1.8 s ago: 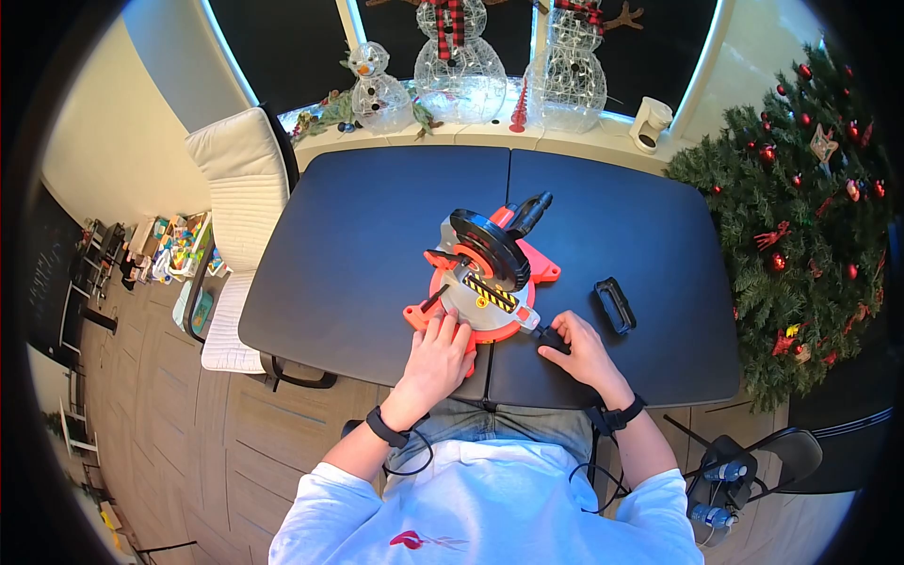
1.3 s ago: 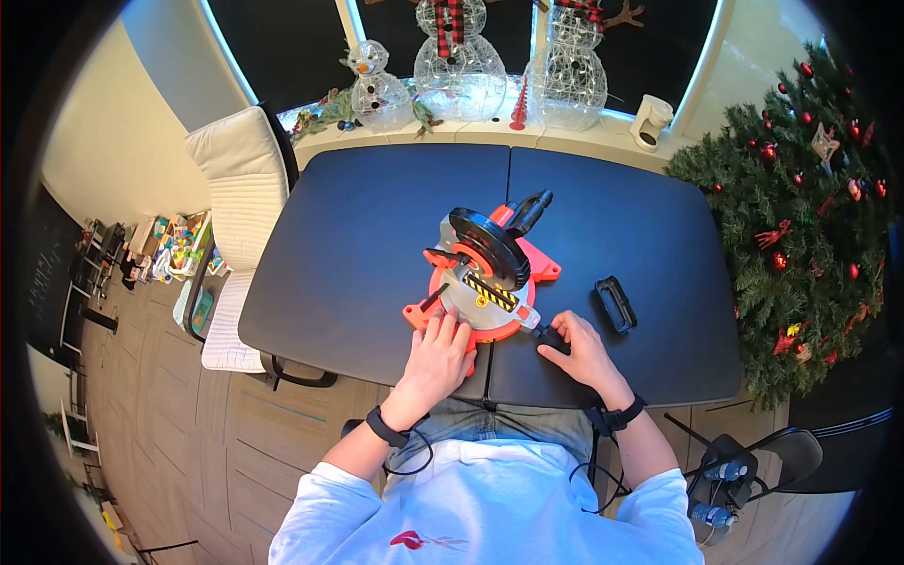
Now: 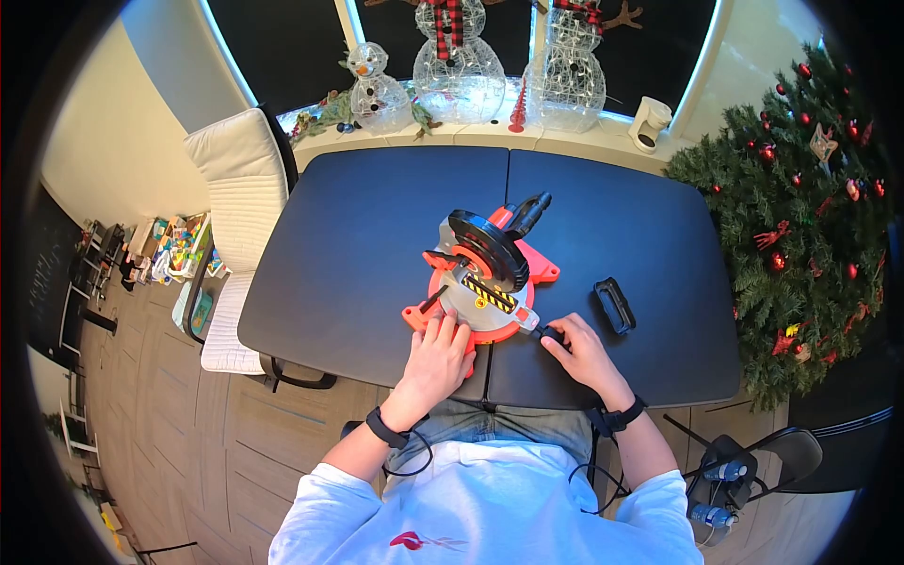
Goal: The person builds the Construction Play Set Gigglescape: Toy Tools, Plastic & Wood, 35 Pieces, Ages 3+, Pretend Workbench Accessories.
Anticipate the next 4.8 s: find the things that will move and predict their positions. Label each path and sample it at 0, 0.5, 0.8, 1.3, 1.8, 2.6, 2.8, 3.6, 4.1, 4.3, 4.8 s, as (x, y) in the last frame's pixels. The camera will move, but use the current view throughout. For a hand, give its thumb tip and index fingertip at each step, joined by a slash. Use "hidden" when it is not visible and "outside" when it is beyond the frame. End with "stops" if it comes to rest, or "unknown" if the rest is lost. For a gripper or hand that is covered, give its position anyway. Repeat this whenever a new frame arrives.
black toy screw knob: (551, 335) (552, 339) (553, 340) (574, 327) (567, 338) (546, 342) stops
small flat black saw fence piece: (434, 298) (434, 298) (434, 298) (434, 298) (434, 298) (434, 298) (434, 298) (418, 267) (406, 290) stops
left hand: (468, 355)/(462, 327) (468, 355)/(462, 328) (468, 355)/(462, 328) (468, 355)/(462, 328) (469, 356)/(462, 327) (456, 350)/(451, 319) (422, 321)/(417, 299) (417, 279)/(412, 276) (409, 291)/(399, 282) (433, 296)/(423, 283) (461, 276)/(440, 234)
right hand: (541, 346)/(553, 322) (540, 347)/(554, 325) (543, 349)/(555, 329) (562, 338)/(576, 319) (558, 349)/(573, 329) (541, 361)/(554, 325) (542, 359)/(555, 324) (543, 357)/(554, 325) (544, 360)/(555, 325) (545, 360)/(555, 326) (542, 344)/(550, 316)

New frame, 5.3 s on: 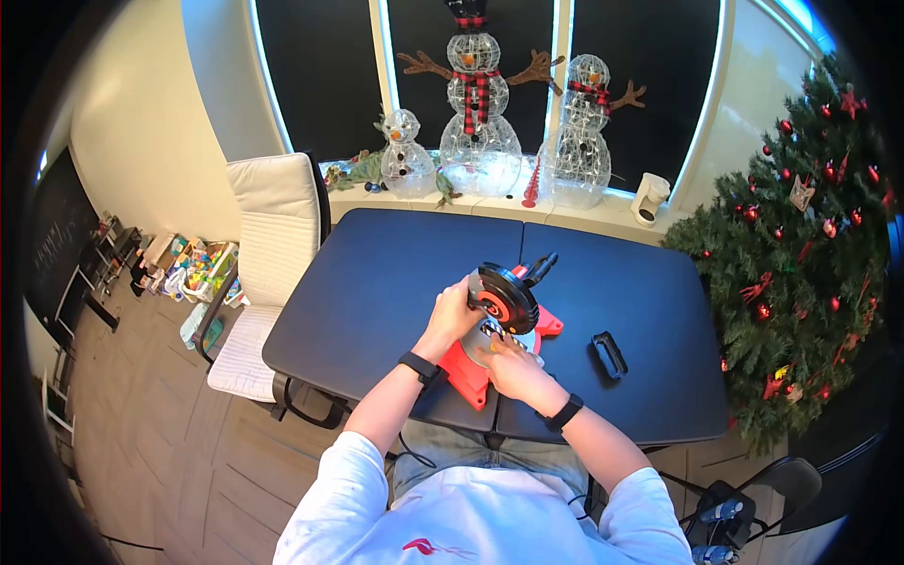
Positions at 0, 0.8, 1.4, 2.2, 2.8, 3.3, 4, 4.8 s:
small flat black saw fence piece: hidden hidden (505, 296) (499, 302) (499, 302) (499, 301) (578, 332) (559, 346)
black and red toy saw blade head: (503, 297) (501, 294) (440, 253) (453, 272) stops
left hand: (484, 308)/(479, 285) (482, 305)/(478, 285) (420, 283)/(407, 267) (419, 291)/(416, 280) (483, 352)/(469, 324) (494, 381)/(491, 351) (501, 530)/(506, 513) outside
right hand: (491, 370)/(479, 348) (490, 370)/(479, 350) (484, 370)/(476, 350) (502, 294)/(509, 282) (497, 294)/(505, 290) (501, 285)/(510, 281) (571, 333)/(585, 313) (558, 353)/(565, 346)

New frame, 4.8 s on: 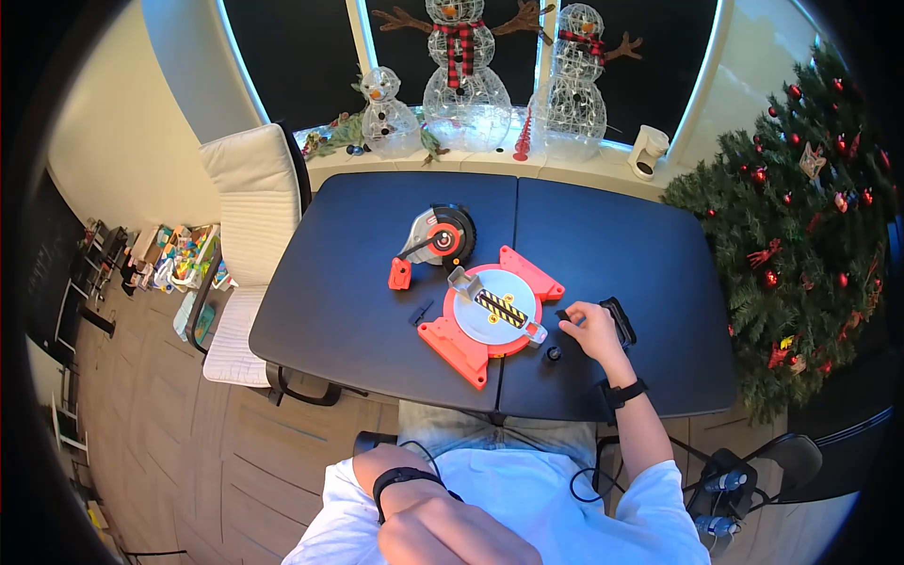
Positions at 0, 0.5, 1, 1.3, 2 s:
black plastic loop handle: (619, 321) (619, 321) (619, 321) (613, 318) (595, 319)
left hand: outside outside (491, 353)/(496, 339) (487, 364)/(498, 341) (512, 361)/(511, 316)
right hand: (562, 324)/(569, 315) (555, 327)/(561, 315) (560, 325)/(568, 313) (602, 328)/(619, 303) (593, 340)/(607, 302)

